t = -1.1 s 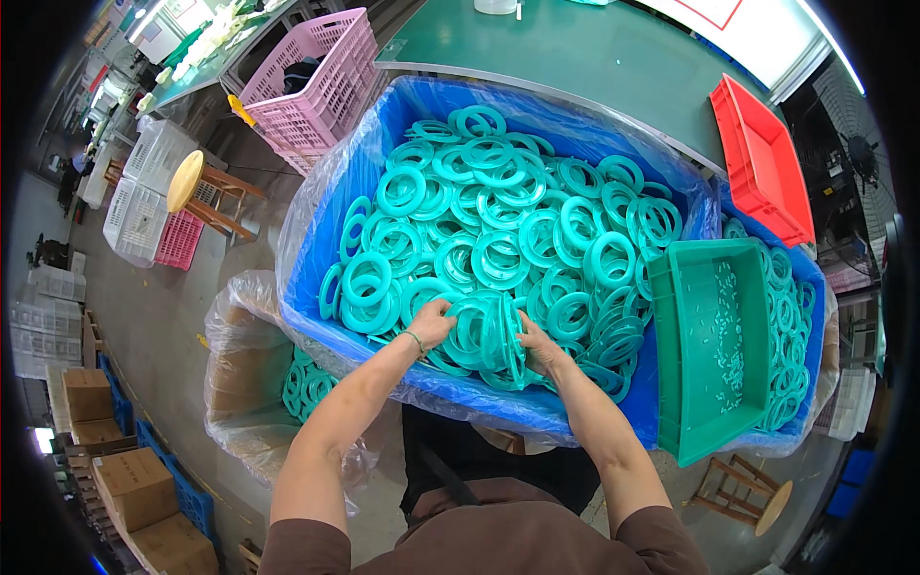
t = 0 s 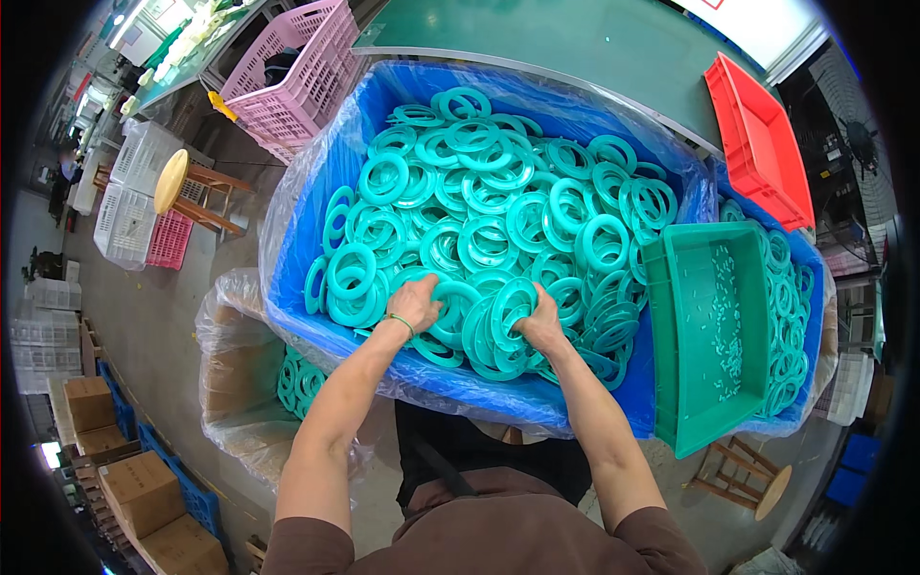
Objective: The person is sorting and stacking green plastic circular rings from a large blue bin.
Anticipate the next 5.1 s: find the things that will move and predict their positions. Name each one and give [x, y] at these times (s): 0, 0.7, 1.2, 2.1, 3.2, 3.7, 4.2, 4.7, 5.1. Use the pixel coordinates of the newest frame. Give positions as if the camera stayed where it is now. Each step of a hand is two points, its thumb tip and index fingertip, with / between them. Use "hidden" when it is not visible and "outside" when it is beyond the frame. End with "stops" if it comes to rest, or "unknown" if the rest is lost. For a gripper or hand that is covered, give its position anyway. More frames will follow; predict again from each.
stack of green plastic rings: [500, 326] [557, 323] [544, 363] [530, 345] [523, 345] [515, 353] [516, 349] [508, 376] [504, 362]
left hand: [438, 306]/[431, 290] [452, 290]/[449, 280] [504, 357]/[506, 358] [484, 331]/[519, 317] [520, 383]/[505, 314] [490, 372]/[490, 324] [507, 384]/[463, 327] [495, 383]/[464, 320] [477, 376]/[437, 321]
right hand: [504, 325]/[515, 291] [561, 325]/[568, 288] [545, 358]/[537, 333] [544, 344]/[557, 299] [546, 351]/[588, 299] [551, 361]/[560, 324] [561, 356]/[565, 343] [547, 374]/[567, 338] [554, 364]/[563, 336]

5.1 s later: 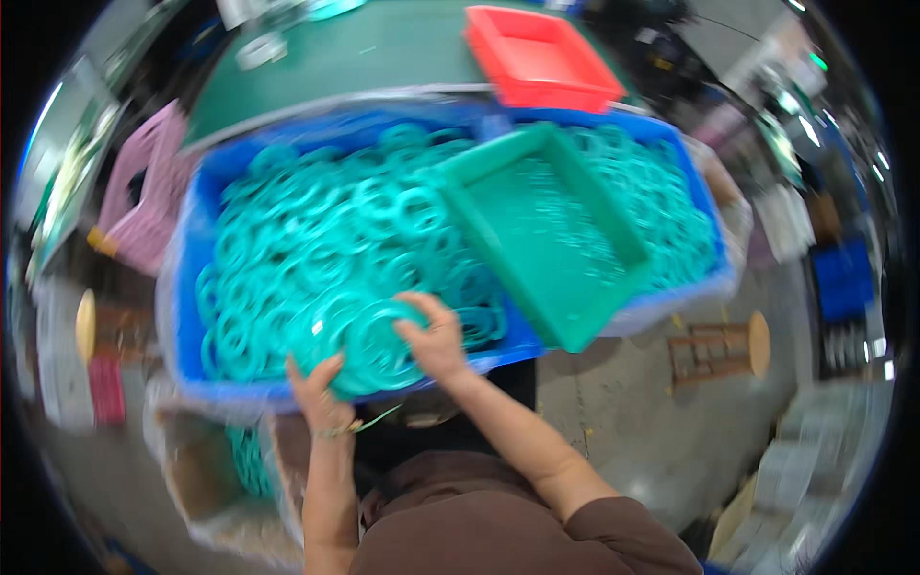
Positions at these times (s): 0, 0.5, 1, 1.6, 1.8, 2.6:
left hand: [339, 362]/[299, 335] [353, 353]/[312, 330] [359, 358]/[311, 328] [359, 368]/[296, 334] [359, 369]/[302, 328] [334, 364]/[313, 321]
right hand: [402, 325]/[399, 298] [408, 310]/[416, 293] [415, 344]/[390, 322] [417, 308]/[405, 307] [419, 308]/[398, 312] [379, 332]/[384, 323]

